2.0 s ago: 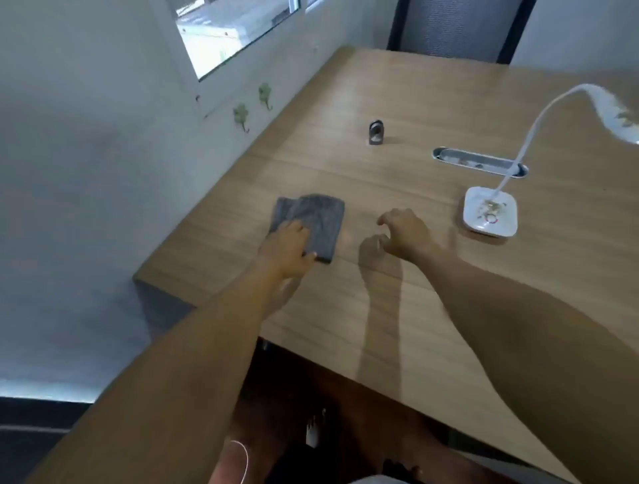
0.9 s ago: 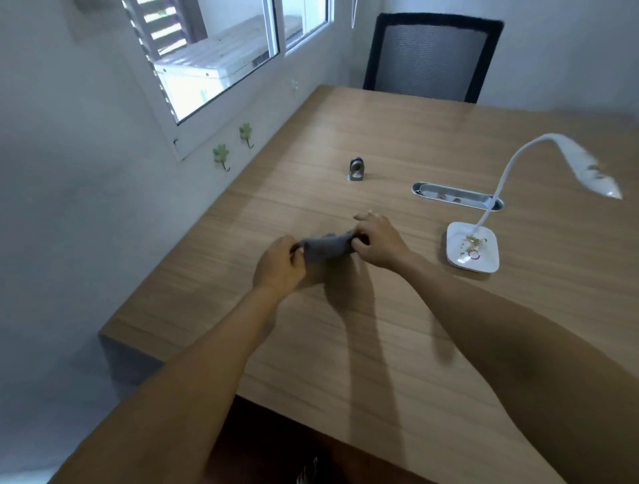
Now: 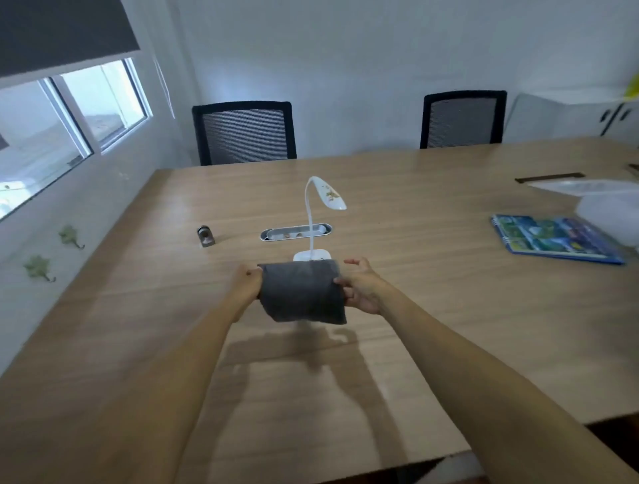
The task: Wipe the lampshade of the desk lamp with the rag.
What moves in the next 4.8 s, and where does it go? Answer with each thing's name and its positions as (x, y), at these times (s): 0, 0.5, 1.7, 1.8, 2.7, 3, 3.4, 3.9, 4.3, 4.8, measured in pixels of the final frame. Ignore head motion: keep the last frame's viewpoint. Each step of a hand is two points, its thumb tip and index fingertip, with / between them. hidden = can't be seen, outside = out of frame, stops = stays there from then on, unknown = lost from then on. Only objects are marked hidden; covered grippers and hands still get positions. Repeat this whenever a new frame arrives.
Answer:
gray rag: (303, 291) (327, 300) (348, 269) (350, 270) (333, 177) (351, 200) (362, 179) (352, 212) (327, 186) (360, 201)
left hand: (259, 268)/(270, 276) (296, 304)/(294, 275) (321, 281)/(321, 281) (322, 281)/(321, 284) (286, 190)/(309, 176) (284, 192)/(313, 173) (284, 194)/(313, 173) (284, 195)/(313, 176) (285, 196)/(303, 194) (289, 193)/(317, 178)
right hand: (336, 284)/(342, 264) (348, 297)/(339, 284) (344, 266)/(340, 263) (347, 270)/(347, 264) (354, 183)/(330, 172) (376, 200)/(353, 192) (373, 182)/(357, 169) (388, 210)/(354, 203) (362, 183)/(328, 169) (393, 198)/(358, 190)

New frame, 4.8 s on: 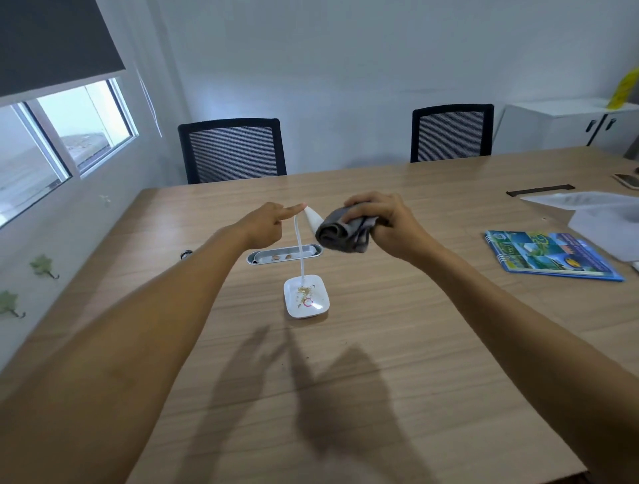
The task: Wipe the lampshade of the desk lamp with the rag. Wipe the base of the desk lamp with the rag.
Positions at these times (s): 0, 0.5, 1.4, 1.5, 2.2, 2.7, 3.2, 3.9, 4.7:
gray rag: (344, 232) (329, 230) (369, 238) (363, 229) (374, 268) (318, 277) (315, 306) (307, 311) (302, 287)
left hand: (271, 221)/(301, 204) (270, 222)/(300, 205) (300, 205)/(305, 193) (308, 199)/(309, 191) (294, 204)/(294, 198) (289, 304)/(288, 289) (291, 306)/(286, 289) (287, 305)/(288, 290) (287, 303)/(287, 290)
right hand: (379, 227)/(343, 219) (365, 227)/(331, 217) (377, 235)/(365, 219) (371, 225)/(359, 210) (379, 264)/(367, 257) (333, 280)/(322, 270) (328, 303)/(310, 298) (319, 312)/(301, 308) (315, 288)/(303, 280)

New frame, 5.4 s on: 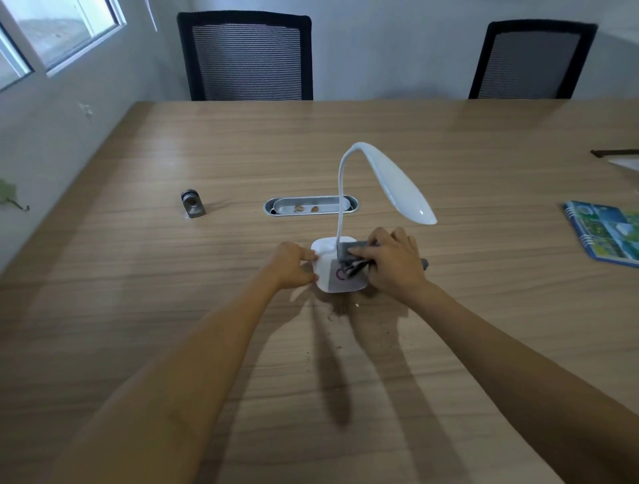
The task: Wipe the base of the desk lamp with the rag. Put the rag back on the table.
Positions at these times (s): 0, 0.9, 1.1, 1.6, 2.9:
gray rag: (352, 257) (373, 281) (394, 277) (389, 301) (162, 371)
left hand: (316, 275)/(313, 254) (324, 278)/(312, 251) (325, 280)/(315, 253) (363, 344)/(350, 294) (108, 378)/(116, 378)
right hand: (373, 260)/(351, 249) (395, 274)/(365, 273) (418, 269)/(390, 262) (404, 303)/(404, 280) (202, 364)/(215, 360)

